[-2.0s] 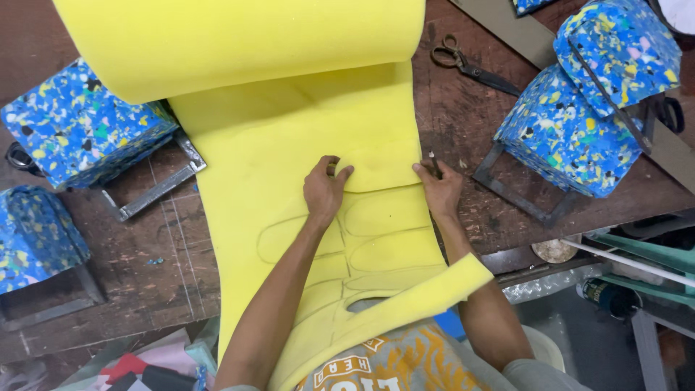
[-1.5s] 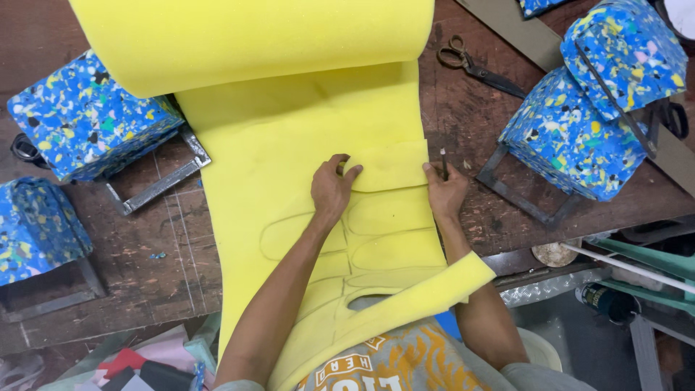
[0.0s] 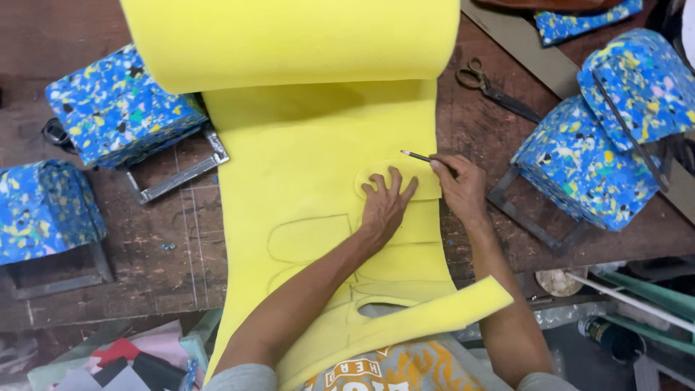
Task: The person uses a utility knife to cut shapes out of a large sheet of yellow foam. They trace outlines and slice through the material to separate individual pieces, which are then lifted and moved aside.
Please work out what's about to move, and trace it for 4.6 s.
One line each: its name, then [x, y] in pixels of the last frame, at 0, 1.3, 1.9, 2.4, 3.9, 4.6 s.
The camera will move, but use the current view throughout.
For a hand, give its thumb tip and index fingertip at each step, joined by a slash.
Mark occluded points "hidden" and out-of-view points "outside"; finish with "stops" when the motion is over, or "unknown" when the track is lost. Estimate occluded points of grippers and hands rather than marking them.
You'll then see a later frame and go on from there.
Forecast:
small yellow foam template with a rounded end: [400, 180] [403, 180] [401, 181] [397, 183] [414, 175] [412, 176]
black pencil: [425, 159] [437, 150] [428, 156] [386, 160] [437, 168] [365, 197]
left hand: [397, 202]/[413, 176] [398, 206]/[415, 178] [401, 202]/[414, 173] [404, 199]/[411, 176] [402, 175]/[414, 171] [382, 172]/[407, 174]
right hand: [434, 163]/[435, 156] [441, 154]/[440, 148] [447, 159]/[433, 153] [392, 162]/[391, 152] [440, 170]/[444, 160] [357, 197]/[364, 195]

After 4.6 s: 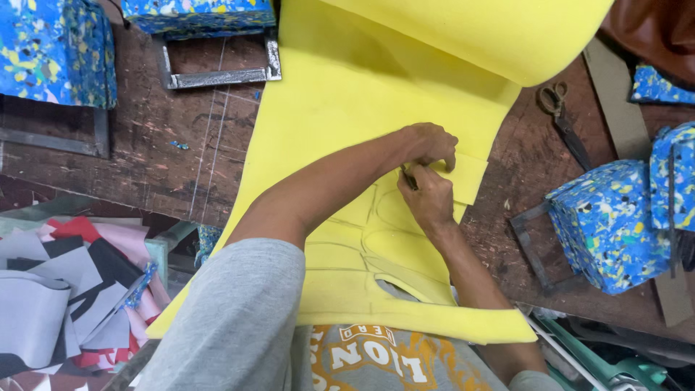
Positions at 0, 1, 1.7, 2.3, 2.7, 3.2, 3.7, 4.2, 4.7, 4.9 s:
small yellow foam template with a rounded end: [452, 176] [449, 172] [451, 171] [446, 176] [443, 175] [448, 168] [343, 104] [339, 129] [347, 134] [348, 134]
black pencil: [409, 177] [424, 193] [435, 194] [483, 215] [468, 211] [531, 223] [520, 190] [404, 143] stops
left hand: [425, 159]/[446, 172] [420, 165]/[450, 172] [422, 180]/[450, 169] [421, 179]/[449, 172] [430, 173]/[449, 172] [419, 172]/[428, 142] [309, 103]/[305, 84] [308, 122]/[292, 96] [308, 122]/[301, 103] [309, 121]/[302, 104]
right hand: [402, 174]/[410, 175] [419, 194]/[424, 192] [432, 196]/[439, 195] [476, 214]/[482, 214] [464, 210]/[469, 209] [519, 219]/[525, 218] [506, 183]/[502, 182] [387, 150]/[396, 158] [384, 150]/[389, 156] [385, 151]/[391, 156]

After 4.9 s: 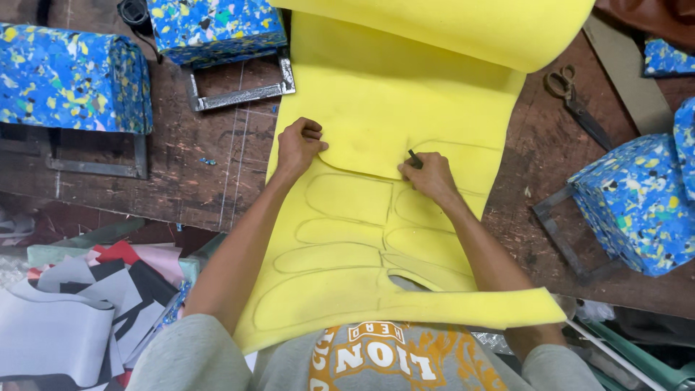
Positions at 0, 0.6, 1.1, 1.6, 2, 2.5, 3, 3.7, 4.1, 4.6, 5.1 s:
black pencil: [415, 160] [417, 159] [419, 161] [425, 159] [441, 136] [436, 144] [428, 146] [425, 147] [429, 153] [420, 155] [419, 164]
left hand: [326, 146]/[318, 130] [327, 147]/[320, 133] [329, 147]/[322, 135] [367, 176]/[388, 153] [369, 176]/[391, 151] [374, 170]/[374, 139] [342, 152]/[328, 125] [360, 157]/[364, 136] [383, 172]/[397, 145] stops
right hand: [401, 167]/[406, 172] [403, 168]/[408, 174] [404, 169]/[409, 175] [411, 163]/[412, 169] [439, 125]/[438, 133] [417, 156]/[423, 144] [404, 161]/[417, 146] [401, 162]/[413, 145] [419, 158]/[421, 146] [417, 159]/[420, 153] [413, 165]/[416, 162]

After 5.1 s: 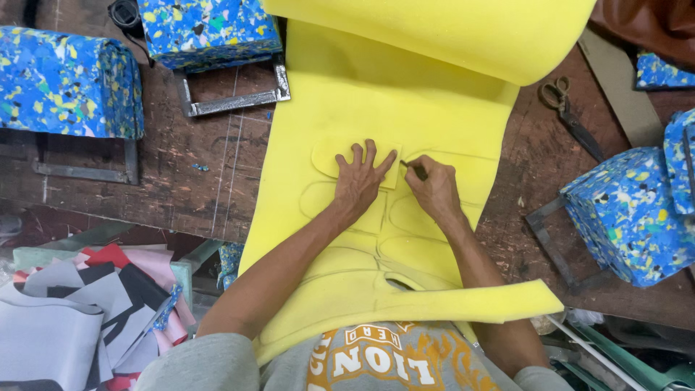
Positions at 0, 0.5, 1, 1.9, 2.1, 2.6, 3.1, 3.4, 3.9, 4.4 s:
small yellow foam template with a rounded end: [356, 161] [355, 162] [356, 162] [368, 159] [367, 158] [367, 161] [370, 164] [372, 165] [365, 162] [369, 158]
black pencil: [415, 168] [417, 159] [410, 193] [372, 130] [356, 124] [360, 130] [418, 140] [430, 143] [338, 136] [340, 126]
left hand: [380, 177]/[393, 151] [380, 177]/[392, 150] [378, 177]/[392, 150] [390, 181]/[369, 146] [390, 181]/[369, 145] [390, 180]/[368, 144] [393, 180]/[373, 146] [394, 180]/[373, 147] [390, 179]/[368, 141] [391, 177]/[369, 140]
right hand: [408, 169]/[412, 167] [414, 160]/[417, 156] [406, 197]/[408, 193] [368, 134]/[370, 125] [354, 129]/[355, 123] [359, 133]/[359, 128] [417, 144]/[419, 141] [427, 149]/[428, 144] [337, 142]/[337, 133] [339, 130]/[340, 124]

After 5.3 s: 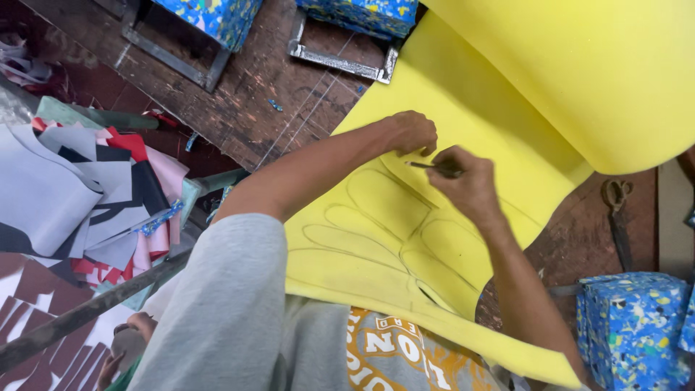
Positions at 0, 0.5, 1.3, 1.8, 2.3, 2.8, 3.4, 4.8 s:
small yellow foam template with a rounded end: [420, 174] [424, 167] [420, 161] [415, 160] [412, 163] [415, 169] [412, 176] [412, 180]
black pencil: [432, 167] [392, 165] [396, 166] [396, 174] [394, 177] [408, 182] [412, 192] [418, 200]
left hand: [401, 152]/[422, 154] [412, 158]/[419, 159] [417, 159]/[427, 161] [414, 158]/[429, 162] [409, 162]/[424, 164] [411, 160]/[417, 161] [408, 161]/[426, 179] [428, 183]/[432, 197]
right hand: [432, 170]/[437, 163] [385, 163]/[391, 160] [389, 168]/[393, 164] [390, 176]/[395, 170] [391, 180]/[395, 169] [404, 186]/[410, 181] [406, 194]/[412, 190] [414, 205]/[419, 201]

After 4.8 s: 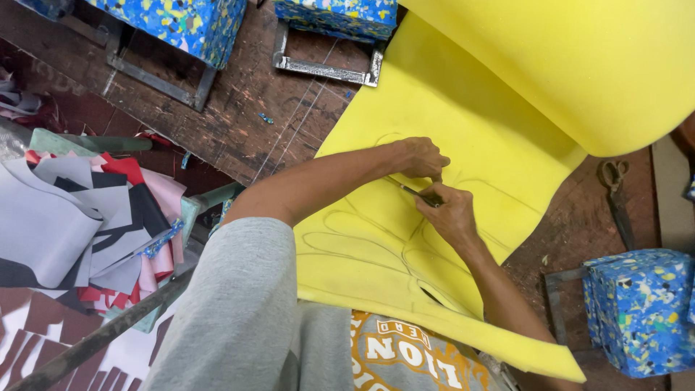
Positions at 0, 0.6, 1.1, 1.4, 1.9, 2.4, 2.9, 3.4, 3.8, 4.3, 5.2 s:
small yellow foam template with a rounded end: [413, 174] [411, 175] [412, 175] [411, 172] [420, 167] [335, 115] [323, 134] [330, 135] stops
black pencil: [420, 194] [438, 205] [450, 213] [467, 218] [485, 227] [472, 224] [494, 233] [496, 231] [529, 281] [528, 301] [513, 260]
left hand: [428, 175]/[434, 190] [428, 179]/[435, 195] [428, 180]/[433, 195] [422, 182]/[436, 192] [418, 151]/[441, 142] [333, 115]/[332, 99] [318, 138]/[316, 127] [325, 137]/[322, 128] [328, 138]/[324, 129] stops
right hand: [417, 199]/[421, 195] [433, 208]/[438, 205] [446, 218]/[451, 214] [465, 219]/[470, 218] [487, 233]/[489, 228] [468, 224]/[469, 215] [478, 237]/[490, 225] [478, 235]/[494, 223] [516, 266]/[538, 261] [499, 285]/[526, 282] [475, 266]/[505, 253]

